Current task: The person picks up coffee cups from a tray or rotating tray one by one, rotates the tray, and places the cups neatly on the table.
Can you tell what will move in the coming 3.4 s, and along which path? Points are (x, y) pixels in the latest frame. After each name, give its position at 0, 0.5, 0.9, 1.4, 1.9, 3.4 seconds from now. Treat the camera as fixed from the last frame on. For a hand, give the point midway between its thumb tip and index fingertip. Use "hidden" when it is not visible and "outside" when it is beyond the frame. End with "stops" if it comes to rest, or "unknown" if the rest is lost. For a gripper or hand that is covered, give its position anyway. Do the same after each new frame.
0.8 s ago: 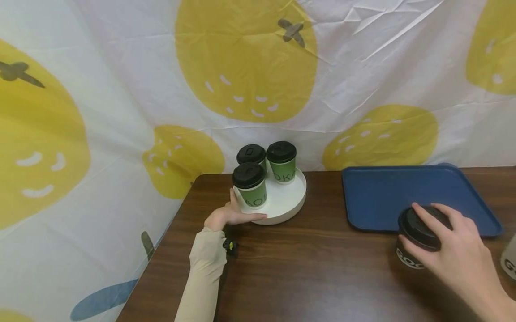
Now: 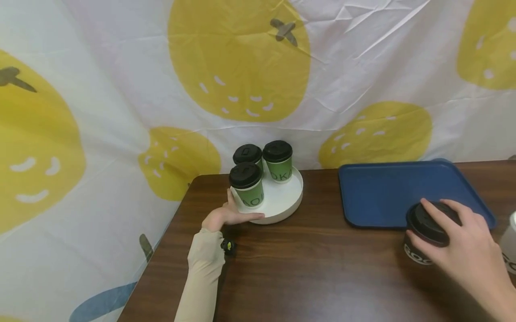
black coffee cup with black lid: (427, 233) (434, 233) (443, 235) (453, 236) (461, 237) (474, 238)
right hand: (402, 213) (409, 211) (416, 212) (426, 211) (434, 211) (320, 202)

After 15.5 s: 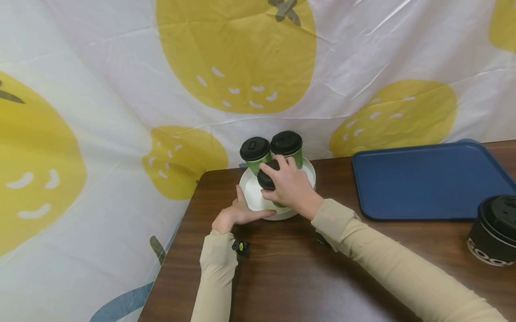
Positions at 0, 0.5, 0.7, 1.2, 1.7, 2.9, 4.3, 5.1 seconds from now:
green coffee cup with black lid: (274, 184) (276, 183) (278, 183) (278, 182) (283, 178) (287, 175) (315, 187) (347, 204)
right hand: (257, 177) (259, 176) (260, 176) (260, 176) (264, 173) (268, 169) (292, 177) (321, 191)

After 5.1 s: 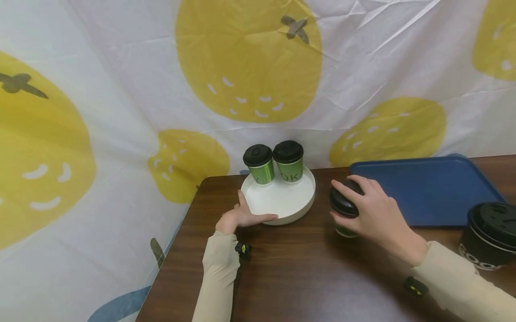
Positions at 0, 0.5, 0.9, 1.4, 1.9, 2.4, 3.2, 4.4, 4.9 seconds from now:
green coffee cup with black lid: (347, 208) (367, 216) (378, 227) (396, 236) (419, 247) (469, 269) outside hidden outside
right hand: (323, 196) (340, 201) (350, 211) (363, 219) (385, 229) (430, 242) (478, 251) unknown

